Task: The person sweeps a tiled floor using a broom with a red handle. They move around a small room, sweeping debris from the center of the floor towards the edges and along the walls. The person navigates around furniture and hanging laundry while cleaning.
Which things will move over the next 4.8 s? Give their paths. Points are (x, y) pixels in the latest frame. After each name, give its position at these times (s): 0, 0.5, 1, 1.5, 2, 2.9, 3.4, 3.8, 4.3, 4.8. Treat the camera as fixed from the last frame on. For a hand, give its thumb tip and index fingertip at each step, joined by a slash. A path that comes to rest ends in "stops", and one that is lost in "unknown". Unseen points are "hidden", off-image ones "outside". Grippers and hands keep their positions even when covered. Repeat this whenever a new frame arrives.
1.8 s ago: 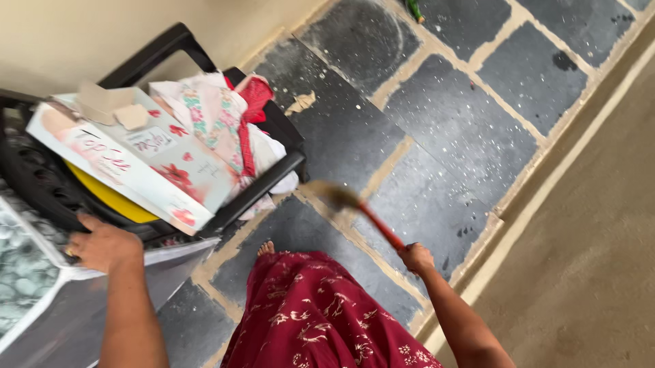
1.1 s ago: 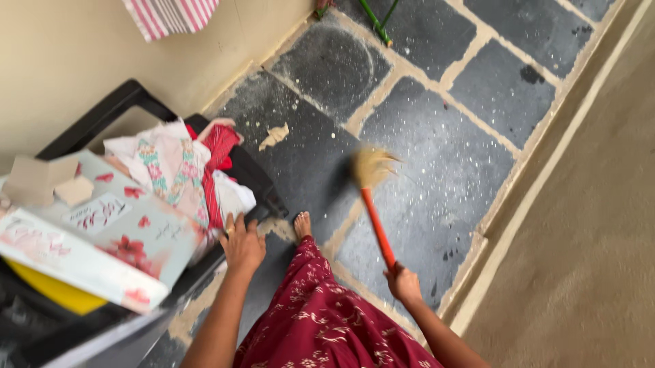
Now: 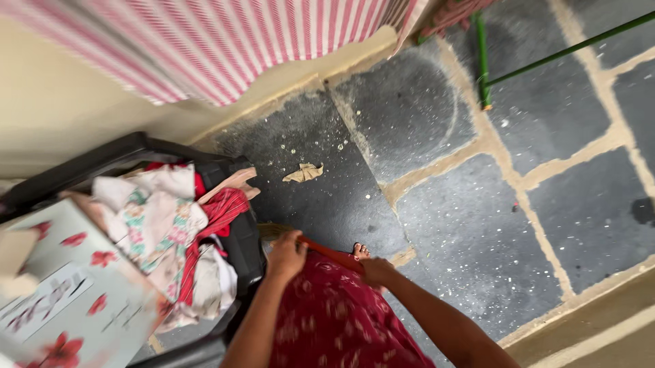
grass broom with red handle: (312, 246) (344, 182) (276, 154) (314, 174) (378, 148) (287, 178) (258, 190) (306, 142) (282, 115) (335, 108)
small beige cloth: (304, 173) (304, 173) (304, 173) (374, 100) (381, 152) (166, 201) (146, 230) (189, 180) stops
left hand: (305, 245)/(299, 232) (339, 152)/(333, 138) (355, 135)/(363, 112) (388, 116)/(389, 108) (385, 169)/(381, 166) (177, 220)/(168, 209) (182, 240)/(174, 241) (229, 235)/(223, 229) (249, 232)/(244, 225) (271, 217)/(269, 211)
right hand: (357, 285)/(364, 274) (358, 196)/(362, 193) (334, 177)/(335, 174) (355, 205)/(351, 199) (398, 198)/(408, 189) (317, 217)/(327, 209) (295, 240)/(308, 221) (288, 198)/(296, 197) (272, 153)/(271, 158) (300, 169)/(324, 160)

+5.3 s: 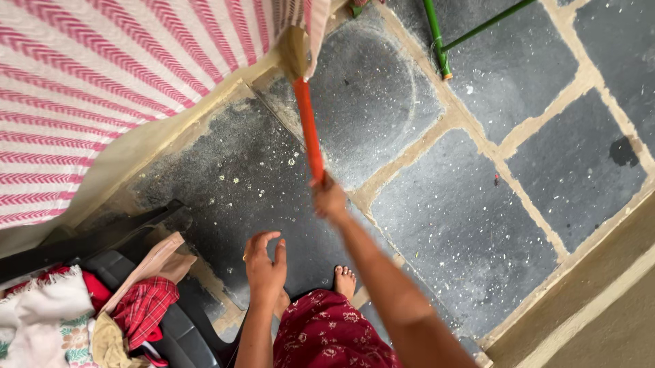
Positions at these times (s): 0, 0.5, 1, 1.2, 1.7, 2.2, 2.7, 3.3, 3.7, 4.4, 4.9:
grass broom with red handle: (305, 105) (330, 95) (380, 113) (336, 131) (307, 124) (382, 160) (456, 189) (410, 226) (257, 212) (332, 264) (329, 366)
left hand: (281, 245)/(277, 238) (298, 235)/(293, 229) (300, 235)/(296, 226) (293, 240)/(289, 231) (288, 246)/(284, 236) (302, 241)/(299, 232) (311, 252)/(308, 241) (305, 253)/(306, 241) (276, 269)/(277, 255) (217, 338)/(219, 325) outside
right hand: (315, 183)/(316, 178) (353, 159)/(354, 154) (348, 194)/(347, 188) (392, 164)/(382, 155) (308, 213)/(316, 193) (353, 247)/(365, 237) (423, 213)/(420, 217) (398, 217)/(398, 211) (285, 309)/(291, 276) (318, 355)/(333, 346) outside

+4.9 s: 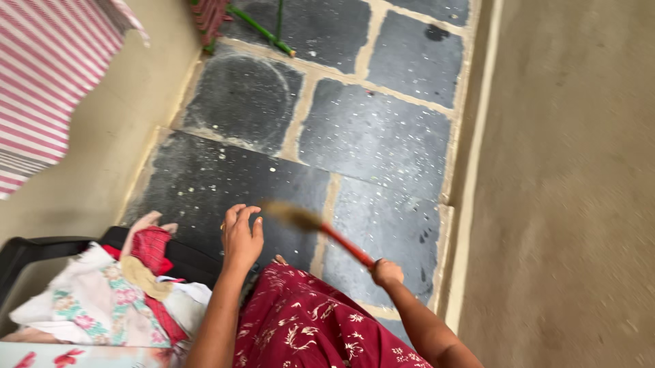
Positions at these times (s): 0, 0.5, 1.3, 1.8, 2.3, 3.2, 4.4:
grass broom with red handle: (327, 230) (318, 287) (383, 313) (357, 287) (377, 261) (318, 311) (392, 234)
left hand: (259, 220)/(257, 209) (339, 278)/(338, 265) (306, 325)/(306, 311) (315, 330)/(315, 315) (313, 334)/(313, 320) (318, 328)/(319, 314) (315, 302)/(314, 289)
right hand: (364, 267)/(373, 264) (363, 330)/(369, 317) (453, 342)/(455, 336) (410, 354)/(419, 349) (401, 341)/(413, 336) (374, 350)/(380, 345) (407, 319)/(410, 323)

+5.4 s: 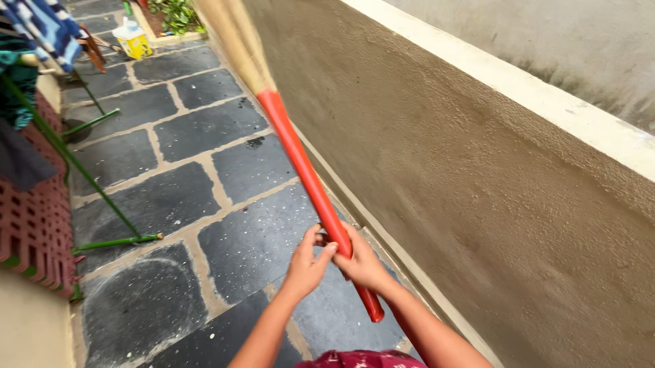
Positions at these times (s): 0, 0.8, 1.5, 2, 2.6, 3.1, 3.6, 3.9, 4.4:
grass broom with red handle: (281, 123) (641, 165) (421, 58) (378, 87) (389, 335) (325, 352) (318, 260) (364, 349) (362, 261)
left hand: (332, 247)/(325, 229) (346, 174)/(351, 174) (328, 186)/(333, 189) (323, 195)/(328, 197) (303, 236)/(310, 237) (243, 230)/(250, 233) (228, 205)/(234, 208) (234, 208)/(241, 210) (263, 231)/(269, 229)
right hand: (332, 253)/(334, 224) (577, 192)/(572, 193) (417, 108)/(404, 102) (363, 172)/(367, 173) outside (279, 361)/outside (282, 328)/(300, 327) (329, 365)/outside (339, 301)/(346, 305)

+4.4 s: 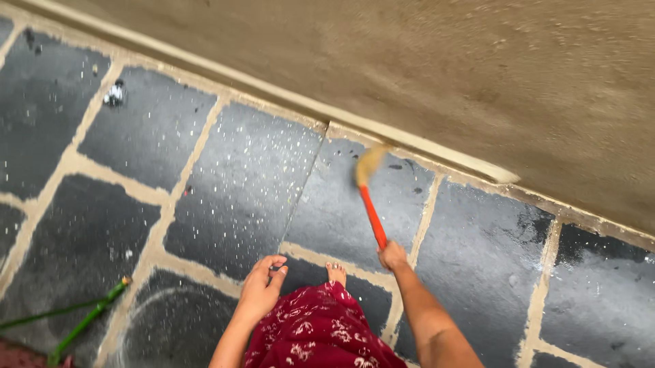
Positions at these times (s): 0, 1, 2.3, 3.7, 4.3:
grass broom with red handle: (366, 197) (330, 215) (139, 365) (104, 365) outside
left hand: (283, 269)/(283, 259) (252, 299)/(250, 289) outside outside outside
right hand: (375, 248)/(381, 244) (348, 263)/(351, 265) (207, 308)/(201, 300) (154, 338)/(161, 338) outside

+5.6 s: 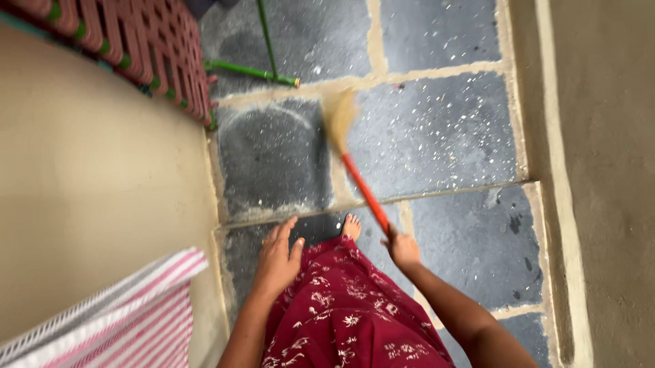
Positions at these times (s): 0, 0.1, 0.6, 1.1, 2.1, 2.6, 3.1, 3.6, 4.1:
grass broom with red handle: (351, 169) (340, 191) (387, 156) (413, 160) (371, 87) (374, 49) (382, 20) (384, 123) (359, 53)
left hand: (300, 240)/(293, 216) (310, 235)/(304, 213) (323, 230)/(320, 211) (330, 216)/(328, 198) (308, 37)/(312, 17) (307, 2)/outside outside (349, 0)/(366, 3) (333, 27)/(346, 32)
right hand: (383, 238)/(390, 220) (395, 249)/(397, 231) (428, 215)/(433, 208) (454, 205)/(460, 198) (408, 134)/(419, 133) (408, 101)/(417, 100) (379, 113)/(393, 115) (298, 150)/(303, 166) (309, 101)/(314, 113)

